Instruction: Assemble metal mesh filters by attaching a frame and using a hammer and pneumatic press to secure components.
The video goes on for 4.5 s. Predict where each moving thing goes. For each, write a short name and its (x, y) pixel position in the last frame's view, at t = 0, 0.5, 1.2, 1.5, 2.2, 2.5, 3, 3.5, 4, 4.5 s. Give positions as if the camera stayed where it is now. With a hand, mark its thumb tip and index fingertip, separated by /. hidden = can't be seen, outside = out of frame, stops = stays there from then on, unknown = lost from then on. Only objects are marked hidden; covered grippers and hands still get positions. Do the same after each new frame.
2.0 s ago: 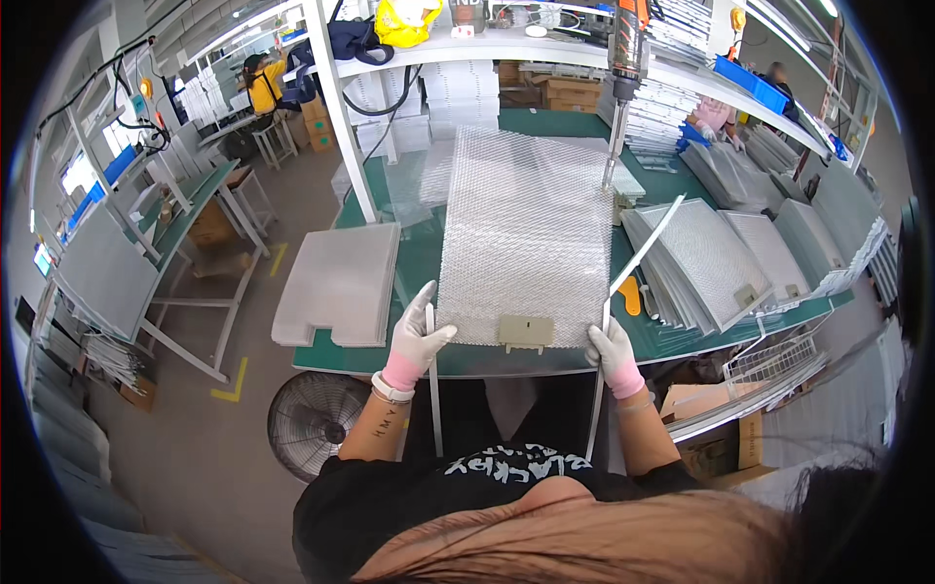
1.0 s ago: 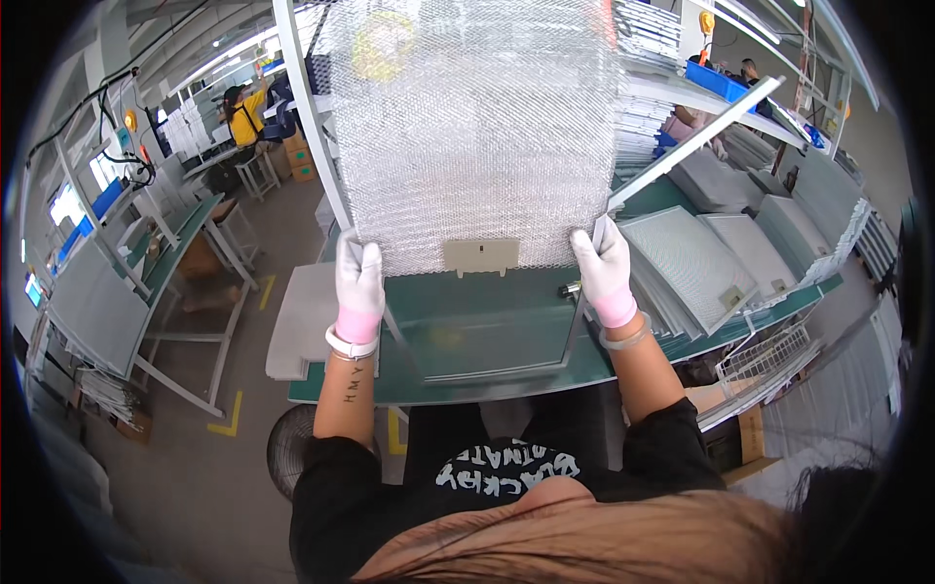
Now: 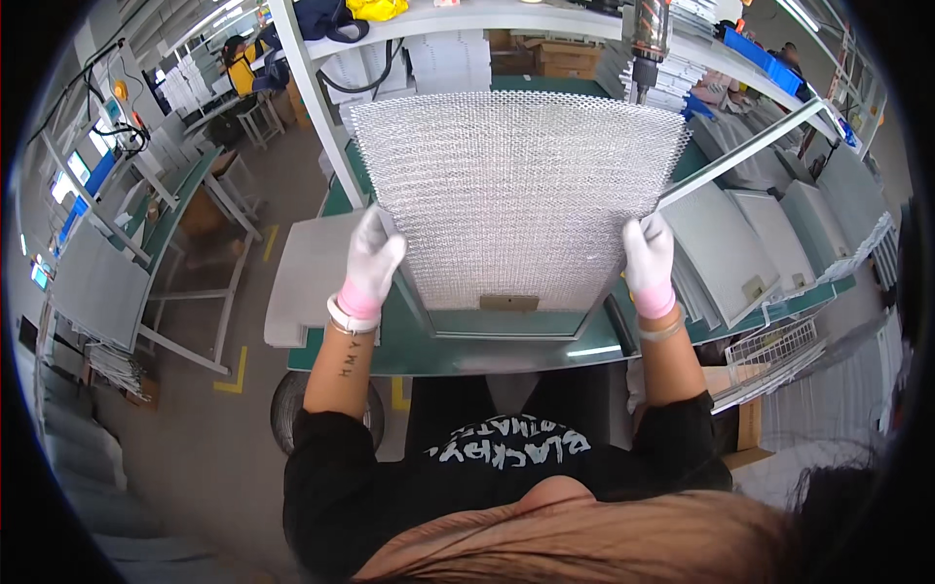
silver mesh filter panel: (514, 204) (514, 266) (519, 384) (522, 406) (519, 327) (511, 265) (521, 385) (517, 410) (514, 303) (514, 261)
aluminum filter frame: (643, 226) (637, 250) (605, 332) (612, 352) (692, 305) (668, 226) (605, 329) (613, 358) (687, 296) (666, 214)
left hand: (409, 243)/(410, 206) (424, 283)/(421, 260) (444, 386)/(458, 373) (429, 356)/(444, 348) (390, 321)/(439, 319) (407, 264)/(401, 245) (440, 405)/(463, 389) (430, 354)/(438, 344) (442, 343)/(430, 335) (412, 251)/(414, 228)
right hand: (616, 229)/(611, 211) (598, 271)/(597, 257) (659, 380)/(640, 367) (692, 442)/(640, 408) (644, 308)/(635, 300) (635, 232)/(626, 222) (674, 389)/(641, 377) (640, 425)/(632, 412) (646, 273)/(633, 285) (636, 222)/(626, 227)

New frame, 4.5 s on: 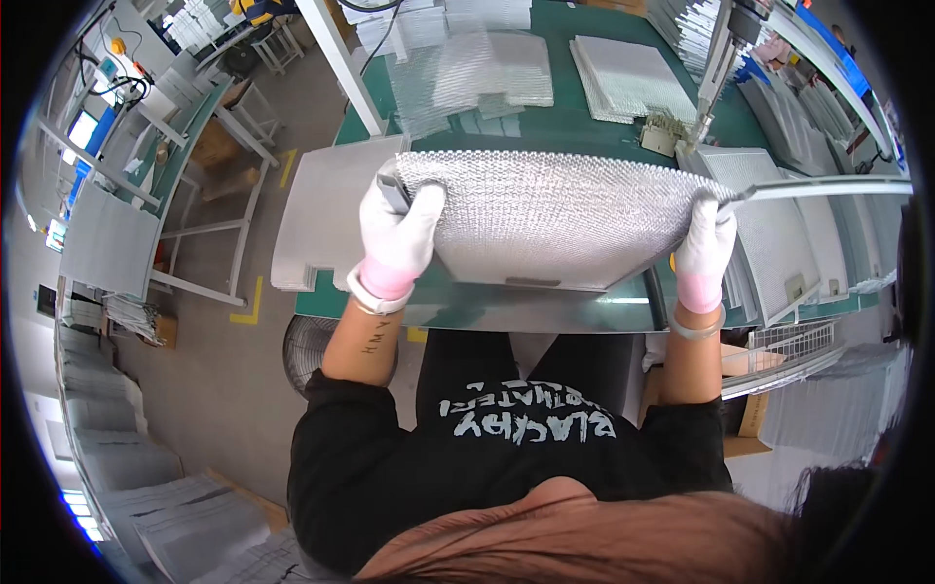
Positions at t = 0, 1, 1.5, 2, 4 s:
silver mesh filter panel: (552, 219) (549, 208) (539, 207) (526, 217) (501, 238)
aluminum filter frame: (738, 197) (726, 196) (726, 191) (711, 195) (448, 161)
left hand: (428, 199)/(431, 172) (421, 193)/(425, 160) (402, 146)/(412, 142) (395, 175)/(397, 162) (396, 172)/(368, 145)
right hand: (696, 191)/(683, 193) (694, 182)/(683, 196) (697, 180)/(684, 193) (681, 187)/(671, 188) (567, 202)/(499, 164)

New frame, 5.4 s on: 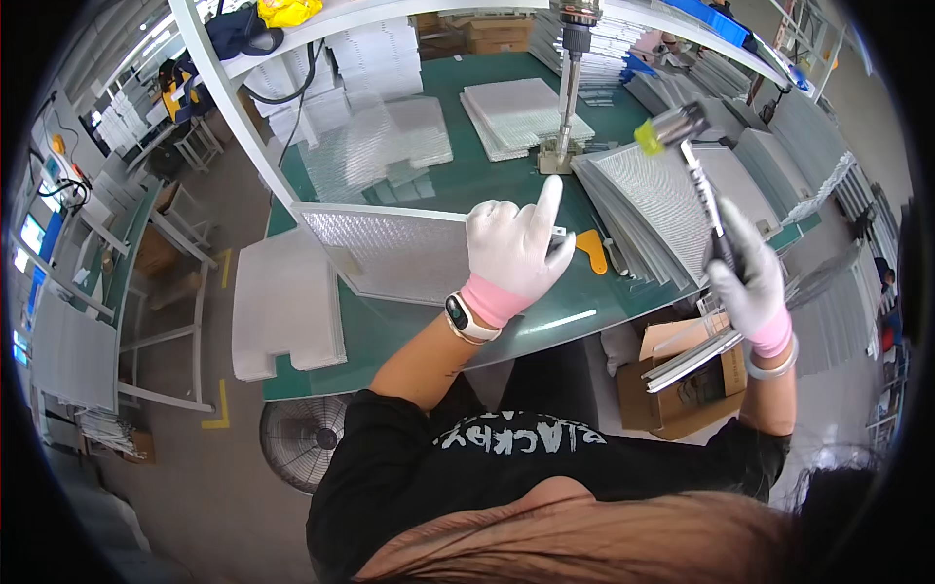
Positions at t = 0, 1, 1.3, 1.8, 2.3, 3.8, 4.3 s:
silver mesh filter panel: (416, 257) (415, 251) (410, 256) (414, 245) (414, 245) (499, 300) (633, 203)
aluminum filter frame: (416, 213) (416, 202) (411, 215) (410, 197) (411, 197) (498, 201) (671, 132)
black-handled hammer with yellow tip: (703, 190) (617, 244) (603, 264) (583, 288) stops
orange pneumatic fastening tool: (576, 35) (576, 35) (576, 35) (586, 51) (580, 74) (554, 15) (554, 15)
left hand: (568, 238)/(558, 180) (559, 230)/(548, 168) (567, 242)/(549, 214) (561, 222)/(540, 228) (559, 226)/(554, 213) (338, 227)/(366, 211) (302, 321)/(303, 308)
right hand: (710, 269)/(714, 206) (645, 296)/(638, 242) (591, 271)/(593, 233) outside outside (608, 273)/(616, 240) (713, 251)/(734, 229)

